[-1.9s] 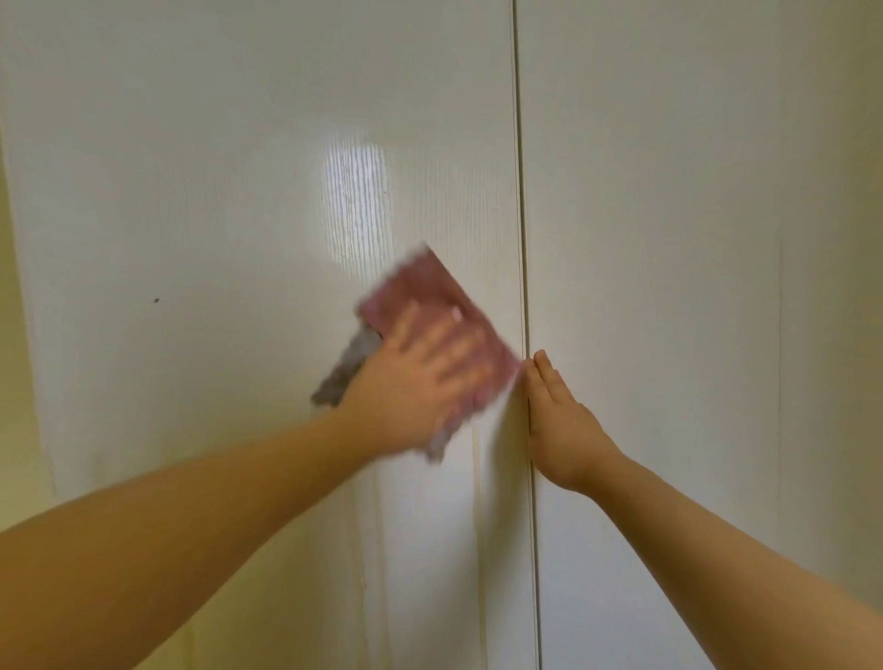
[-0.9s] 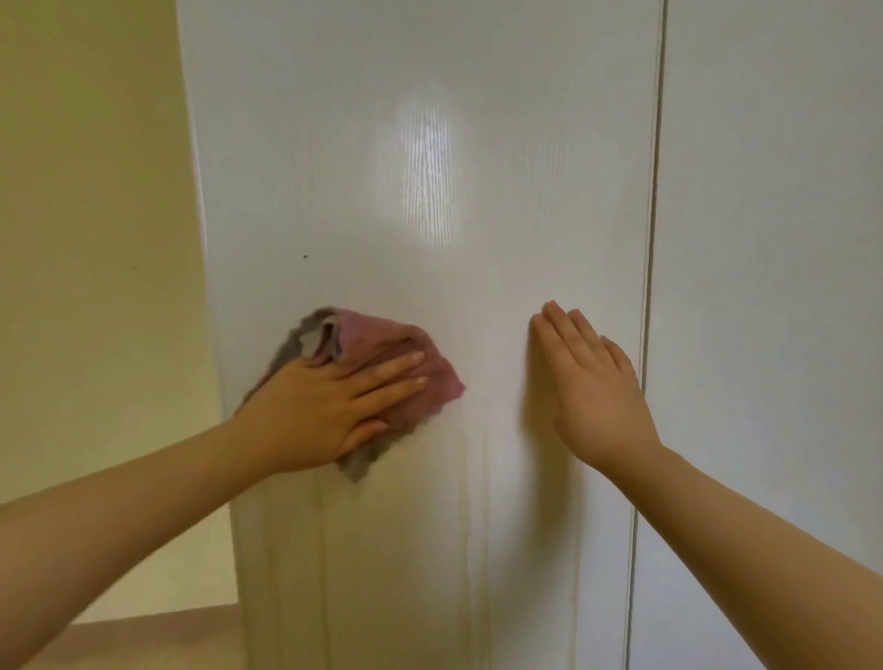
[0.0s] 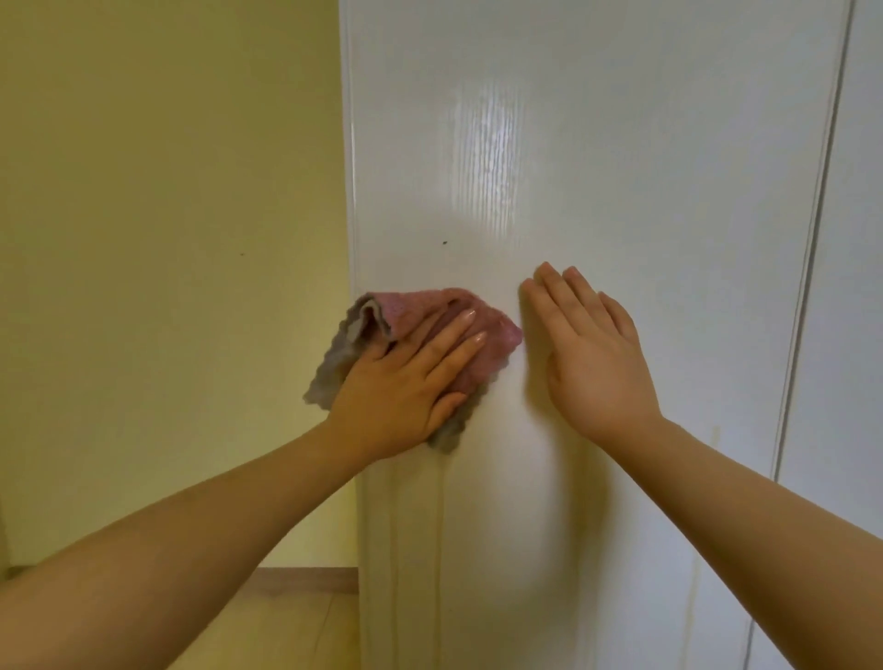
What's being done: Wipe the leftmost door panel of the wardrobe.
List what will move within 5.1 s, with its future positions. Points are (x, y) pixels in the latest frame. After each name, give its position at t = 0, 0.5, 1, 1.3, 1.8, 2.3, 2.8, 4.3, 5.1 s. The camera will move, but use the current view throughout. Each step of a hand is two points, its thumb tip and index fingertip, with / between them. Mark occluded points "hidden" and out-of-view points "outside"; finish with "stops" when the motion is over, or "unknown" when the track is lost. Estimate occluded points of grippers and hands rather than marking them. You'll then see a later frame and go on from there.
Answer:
pink and grey rag: (414, 356) (400, 443) (418, 478) (413, 482) (424, 529) (435, 551) (491, 488) (583, 357) (653, 416)
left hand: (463, 382)/(471, 322) (451, 457)/(446, 397) (463, 490)/(447, 427) (466, 494)/(448, 434) (472, 541)/(453, 482) (478, 563)/(462, 497) (539, 501)/(535, 436) (635, 394)/(647, 342) (685, 454)/(716, 406)
right hand: (565, 338)/(536, 283) (553, 387)/(519, 324) (570, 444)/(537, 377) (530, 453)/(522, 396) (523, 487)/(516, 431) (567, 498)/(561, 432) (657, 494)/(671, 417) (786, 433)/(810, 376) (778, 384)/(816, 340)

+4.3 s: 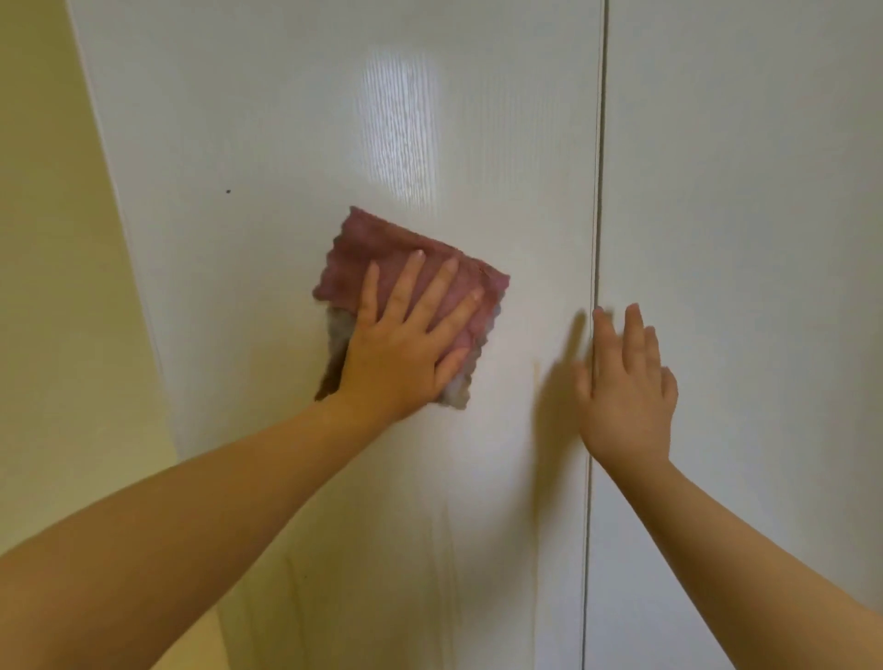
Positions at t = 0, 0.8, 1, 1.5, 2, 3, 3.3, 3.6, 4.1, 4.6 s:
pink and grey rag: (407, 304) (484, 355) (503, 365) (525, 432) (501, 415) (423, 447) (236, 518) (380, 409) (254, 463) (272, 557)
left hand: (458, 336)/(465, 284) (512, 387)/(537, 339) (548, 407)/(551, 351) (557, 464)/(572, 414) (532, 438)/(534, 379) (460, 470)/(471, 421) (282, 545)/(305, 489) (418, 434)/(420, 373) (308, 474)/(299, 421) (325, 562)/(313, 509)
right hand: (583, 355)/(602, 302) (585, 312)/(612, 269) (588, 313)/(615, 272) (591, 325)/(615, 280) (592, 326)/(616, 280) (551, 333)/(567, 280) (477, 379)/(482, 325) (507, 378)/(510, 324) (447, 426)/(454, 372) (394, 515)/(396, 465)

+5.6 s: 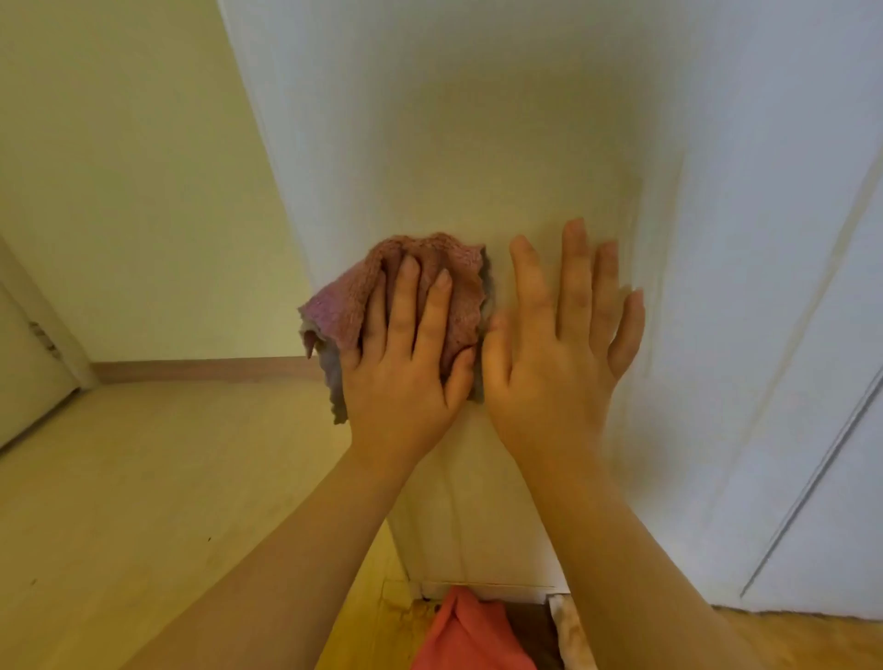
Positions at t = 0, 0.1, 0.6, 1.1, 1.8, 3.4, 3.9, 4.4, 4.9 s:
pink and grey rag: (400, 315) (379, 353) (405, 369) (413, 323) (432, 487) hidden (435, 548) (443, 562) (404, 566)
left hand: (464, 330)/(440, 261) (444, 362)/(418, 296) (458, 399)/(449, 327) (462, 360)/(490, 292) (426, 542)/(450, 512) unknown
right hand: (511, 304)/(535, 235) (488, 331)/(522, 268) (539, 376)/(593, 308) (547, 414)/(587, 344) (545, 470)/(571, 403) (565, 529)/(581, 466) (572, 549)/(586, 485) (579, 563)/(593, 499) (606, 576)/(620, 512)

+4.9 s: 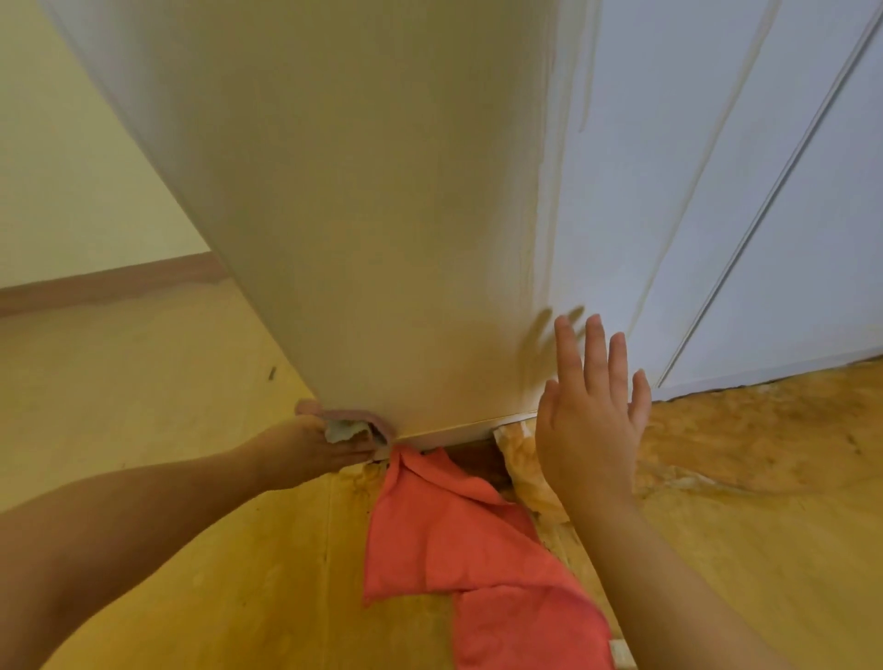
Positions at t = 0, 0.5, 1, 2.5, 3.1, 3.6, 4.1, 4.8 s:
pink and grey rag: (352, 431) (374, 415) (357, 329) (485, 124) outside outside outside outside
left hand: (382, 485)/(402, 461) (376, 429)/(414, 402) (350, 346)/(399, 323) (504, 167)/(556, 74) outside outside (583, 70)/outside (578, 29)/outside
right hand: (559, 385)/(569, 318) (554, 380)/(566, 314) (549, 390)/(563, 327) (643, 204)/(720, 133) (677, 192)/(750, 121) (703, 166)/(777, 97) (694, 206)/(756, 145) (746, 187)/(813, 136)

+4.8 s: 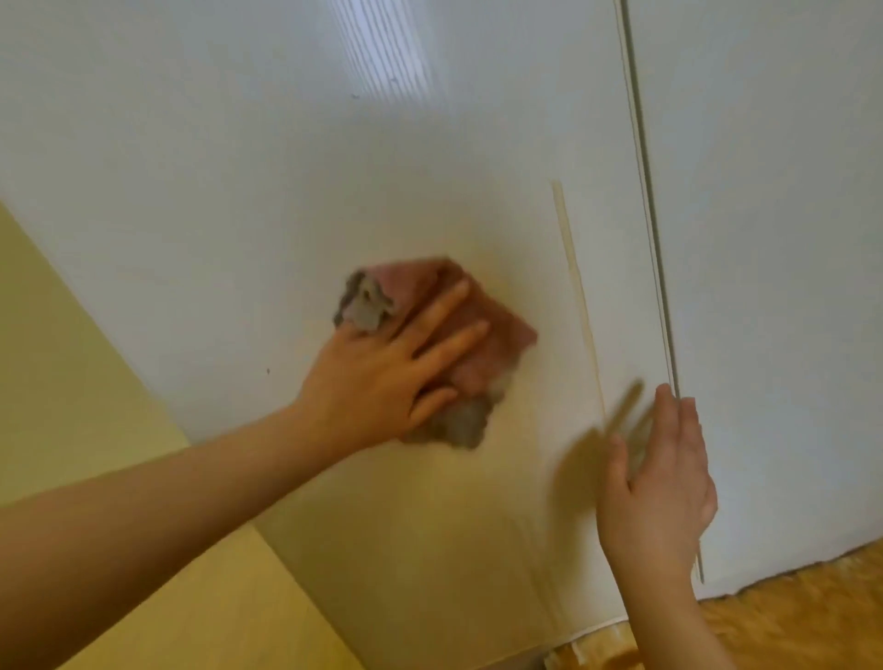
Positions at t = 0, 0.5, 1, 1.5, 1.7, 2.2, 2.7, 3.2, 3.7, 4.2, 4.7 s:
pink and grey rag: (435, 345) (490, 180) (553, 288) (579, 481) (588, 447) (574, 505) (542, 571) (572, 614) (561, 625) (499, 646) (542, 625)
left hand: (462, 372)/(479, 311) (529, 213)/(519, 139) (575, 335)/(580, 285) (547, 518)/(591, 485) (561, 495)/(608, 447) (553, 548)/(593, 515) (527, 609)/(537, 594) (552, 650)/(558, 647) outside (491, 657)/(502, 653) outside/(531, 650)
right hand: (617, 434)/(661, 383) (618, 425)/(669, 379) (638, 429)/(680, 380) (693, 520)/(715, 449) (720, 524)/(740, 453) (756, 531)/(779, 459) (789, 555)/(817, 488) (770, 566)/(800, 504) (699, 555)/(728, 500) (634, 554)/(661, 499) (651, 561)/(681, 503)

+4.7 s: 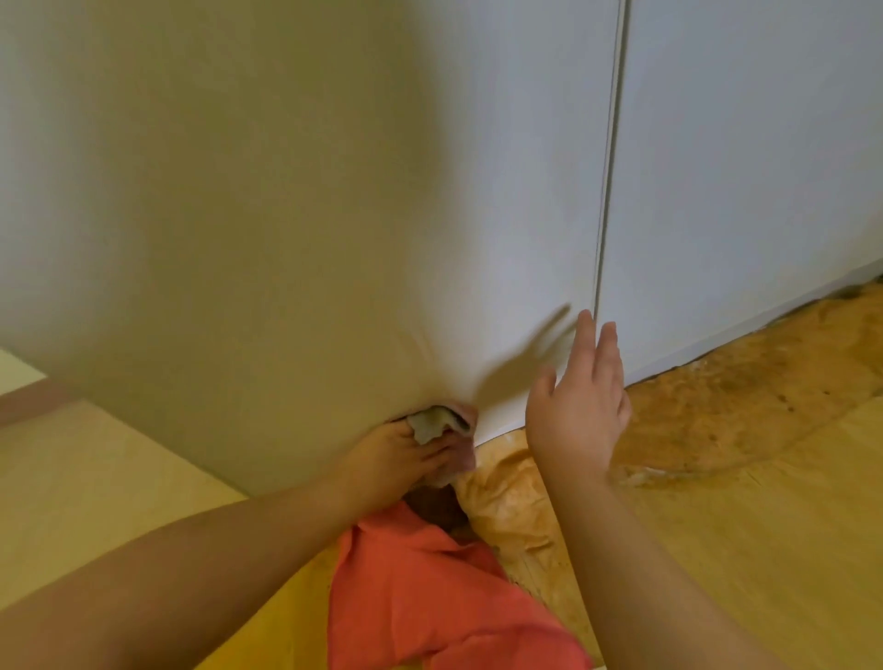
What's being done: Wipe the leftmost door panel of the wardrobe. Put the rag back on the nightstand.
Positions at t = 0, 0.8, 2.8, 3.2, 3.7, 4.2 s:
pink and grey rag: (441, 437) (420, 275) (261, 529) (364, 539) (546, 52) hidden
left hand: (403, 483)/(430, 458) (439, 307)/(456, 245) (295, 561)/(290, 568) (356, 535)/(361, 512) outside/(523, 65) unknown
right hand: (553, 363)/(590, 305) (550, 333)/(598, 265) (418, 440)/(435, 382) (409, 500)/(419, 436) outside/(630, 13) unknown

